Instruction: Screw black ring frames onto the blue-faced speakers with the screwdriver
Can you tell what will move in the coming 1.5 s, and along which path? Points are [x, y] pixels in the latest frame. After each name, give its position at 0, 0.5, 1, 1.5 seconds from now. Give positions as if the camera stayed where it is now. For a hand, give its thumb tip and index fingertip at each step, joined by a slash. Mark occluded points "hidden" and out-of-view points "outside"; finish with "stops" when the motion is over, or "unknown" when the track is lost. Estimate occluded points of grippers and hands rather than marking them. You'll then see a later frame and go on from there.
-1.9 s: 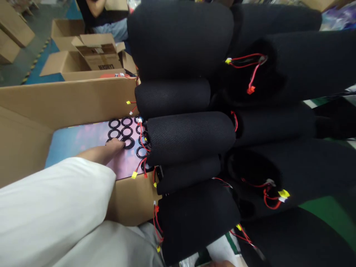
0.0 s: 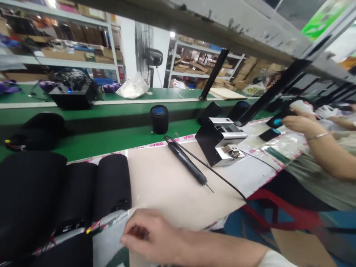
black electric screwdriver: [187, 162] [196, 160] [257, 161] [251, 160]
stack of black ring frames: hidden hidden [172, 169] [194, 153]
right hand: [126, 230]/[128, 235] [195, 174]/[188, 161] [254, 159]/[248, 152] [250, 160]/[243, 152]

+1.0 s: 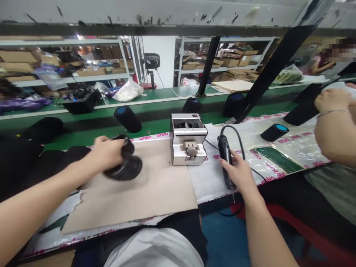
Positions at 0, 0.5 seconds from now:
stack of black ring frames: [125, 162] [160, 150]
left hand: [131, 151]/[126, 146] [163, 147]/[158, 143]

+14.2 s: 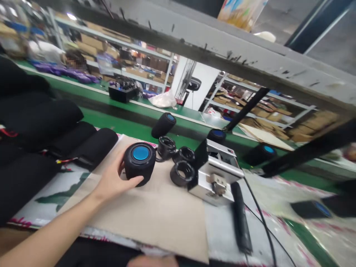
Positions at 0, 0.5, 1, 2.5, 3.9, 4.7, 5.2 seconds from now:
black electric screwdriver: [240, 217] [240, 217] [240, 217] [240, 217] [240, 217] [240, 217] [241, 203]
blue-faced black speaker: [140, 163] [148, 205] [141, 199] [124, 181] [145, 188] [146, 188] [163, 193]
black ring frame: hidden hidden hidden [168, 207] [145, 186] [145, 186] [161, 190]
left hand: [145, 175]/[134, 146] [124, 210]/[135, 169] unknown

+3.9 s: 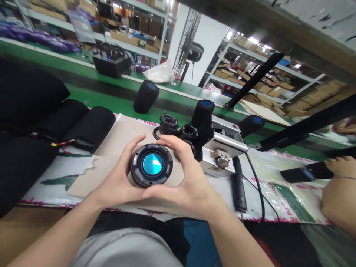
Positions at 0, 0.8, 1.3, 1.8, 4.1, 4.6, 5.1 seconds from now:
black electric screwdriver: [238, 184] [238, 184] [240, 173] outside outside outside outside
blue-faced black speaker: [152, 166] [153, 166] [171, 170] [185, 172] [198, 171] stops
black ring frame: [152, 165] [152, 164] [169, 167] [183, 169] [198, 170] stops
left hand: [161, 190]/[146, 136] [144, 208]/[142, 132] unknown
right hand: [142, 197]/[160, 137] [130, 187]/[160, 138] [236, 178]/[242, 176] outside/[330, 164] unknown

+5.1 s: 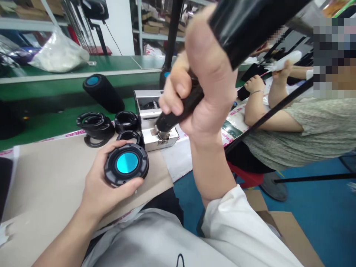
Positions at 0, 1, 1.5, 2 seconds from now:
black electric screwdriver: [214, 63] hidden hidden [220, 44]
left hand: [142, 172]/[125, 143] [148, 181]/[127, 148] [144, 169]/[126, 147] [142, 174]/[124, 143]

